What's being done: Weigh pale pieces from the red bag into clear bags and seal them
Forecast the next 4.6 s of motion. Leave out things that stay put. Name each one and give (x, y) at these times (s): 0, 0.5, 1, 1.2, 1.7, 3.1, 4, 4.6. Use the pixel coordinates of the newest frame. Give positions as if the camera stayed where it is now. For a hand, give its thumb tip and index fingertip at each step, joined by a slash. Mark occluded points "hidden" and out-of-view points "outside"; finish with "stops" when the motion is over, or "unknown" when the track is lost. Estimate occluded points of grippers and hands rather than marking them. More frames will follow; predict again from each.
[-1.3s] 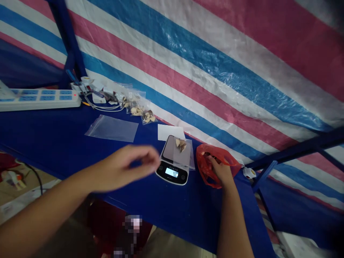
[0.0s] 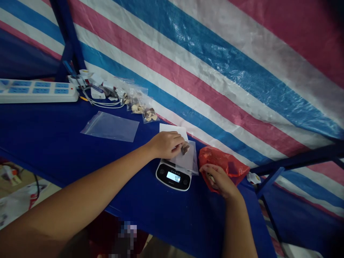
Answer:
left hand: (180, 145)/(181, 147) (181, 146)/(184, 149) (182, 146)/(185, 149) (185, 146)/(182, 147) (180, 142)/(177, 146) (175, 142)/(173, 148) (176, 142)/(174, 146) (186, 175)/(181, 164)
right hand: (203, 167)/(200, 172) (199, 172)/(197, 177) (200, 169)/(200, 177) (205, 162)/(207, 172) (214, 169)/(212, 173) (217, 158)/(216, 158) (222, 160)/(221, 160) (210, 162)/(206, 168)

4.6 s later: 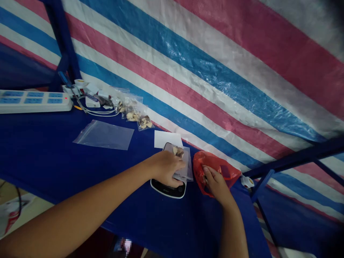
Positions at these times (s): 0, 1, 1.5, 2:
handful of pale dried pieces: (205, 179) (189, 167) hidden hidden
left hand: (180, 182)/(175, 171) (184, 165)/(182, 166) (184, 167)/(178, 167) (175, 147)/(167, 153)
right hand: (204, 168)/(200, 174) (188, 167)/(186, 169) (200, 163)/(198, 175) (201, 167)/(201, 162)

